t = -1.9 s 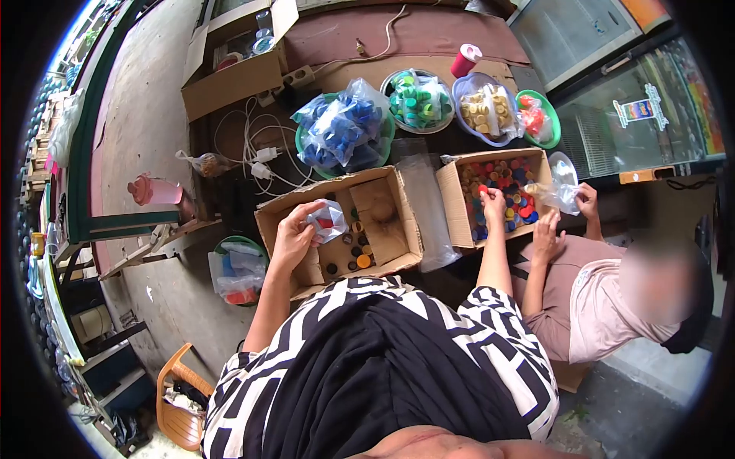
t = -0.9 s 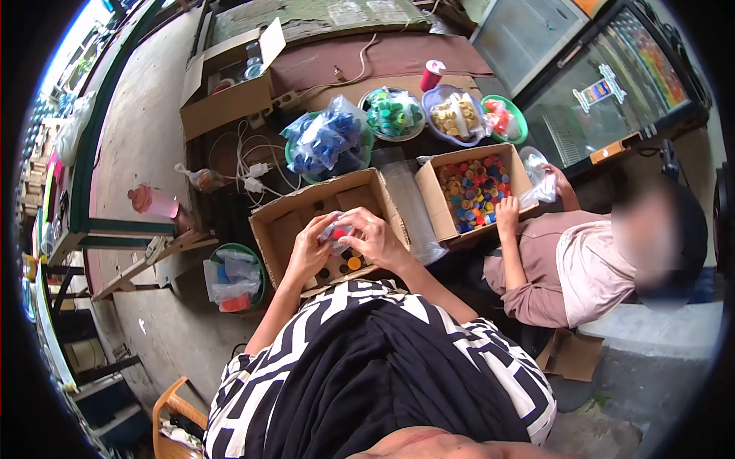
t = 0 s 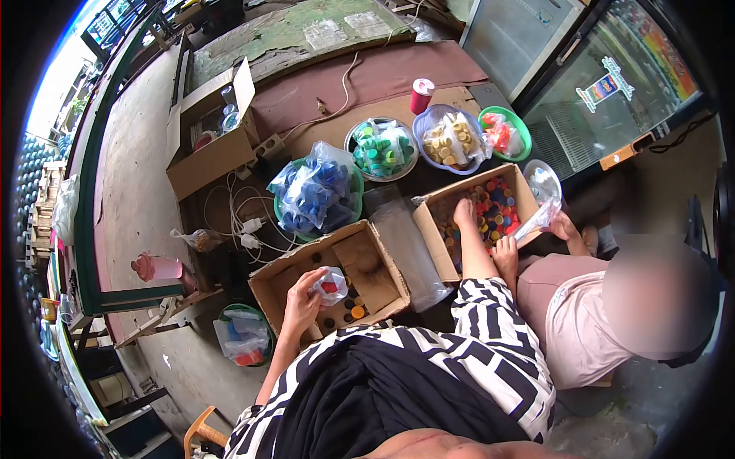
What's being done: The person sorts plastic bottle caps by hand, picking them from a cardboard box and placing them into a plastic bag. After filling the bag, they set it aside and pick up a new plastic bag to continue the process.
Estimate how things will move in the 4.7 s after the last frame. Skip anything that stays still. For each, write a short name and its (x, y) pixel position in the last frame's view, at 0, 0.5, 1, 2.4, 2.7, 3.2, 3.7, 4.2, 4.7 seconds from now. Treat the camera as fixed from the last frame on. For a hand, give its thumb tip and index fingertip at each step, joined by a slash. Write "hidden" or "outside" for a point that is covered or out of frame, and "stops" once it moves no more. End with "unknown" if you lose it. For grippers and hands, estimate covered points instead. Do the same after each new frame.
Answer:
small clear plastic bag: (330, 287) (332, 285) (335, 294) (334, 292) (336, 298) (324, 294) (315, 288) (336, 292) (321, 291)
red bottle cap: hidden (458, 204) (337, 297) hidden hidden hidden hidden hidden hidden
red bottle cap: hidden hidden hidden (451, 225) (337, 301) hidden hidden hidden hidden
left hand: (316, 291)/(327, 268) (318, 291)/(329, 268) (323, 302)/(335, 276) (321, 301)/(332, 274) (328, 303)/(340, 277) (312, 303)/(319, 276) (301, 297)/(308, 269) (323, 300)/(333, 274) (306, 300)/(316, 272)
right hand: (459, 200)/(459, 193) (450, 204)/(456, 195) (346, 301)/(344, 288) (448, 223)/(454, 217) (345, 306)/(344, 297) (470, 234)/(470, 228) (478, 241)/(481, 241) (373, 282)/(370, 267) (441, 211)/(442, 206)

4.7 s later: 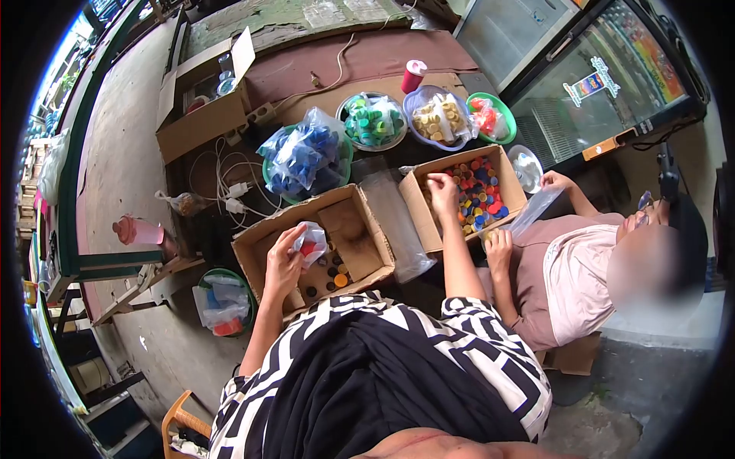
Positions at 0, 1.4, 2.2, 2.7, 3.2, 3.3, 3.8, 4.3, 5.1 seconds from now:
small clear plastic bag: (310, 243) (324, 247) (320, 233) (324, 231) (328, 246) (334, 247) (321, 247) (309, 232) (322, 241)
red bottle cap: hidden hidden hidden hidden (420, 196) (383, 211) hidden hidden hidden
left hand: (295, 253)/(307, 224) (315, 248)/(324, 223) (304, 241)/(316, 214) (308, 241)/(319, 212) (317, 252)/(327, 226) (322, 252)/(331, 228) (310, 255)/(318, 227) (293, 242)/(305, 214) (310, 253)/(317, 221)
right hand: (430, 177)/(431, 173) (338, 240)/(328, 232) (471, 177)/(480, 172) (469, 176)/(478, 163) (419, 188)/(419, 185) (382, 208)/(380, 202) (389, 192)/(385, 183) (444, 175)/(449, 170) (363, 215)/(370, 210)

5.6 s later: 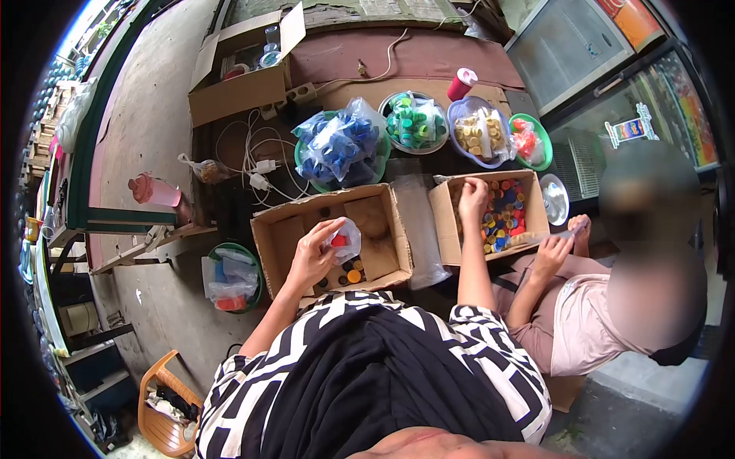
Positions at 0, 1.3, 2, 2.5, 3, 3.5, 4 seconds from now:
small clear plastic bag: (343, 240) (358, 247) (363, 244) (367, 237) (355, 248) (348, 242) (357, 235)
red bottle cap: hidden hidden hidden (493, 193) (353, 254) (345, 246) hidden
left hand: (330, 250)/(345, 218) (341, 247)/(357, 221) (347, 247)/(367, 222) (352, 241)/(372, 217) (344, 246)/(358, 222) (334, 248)/(349, 219) (341, 237)/(361, 211)
right hand: (468, 180)/(469, 177) (368, 248)/(369, 226) (489, 198)/(493, 190) (487, 189)/(495, 185) (353, 257)/(353, 245) (476, 195)/(479, 192) (493, 207)/(491, 206)

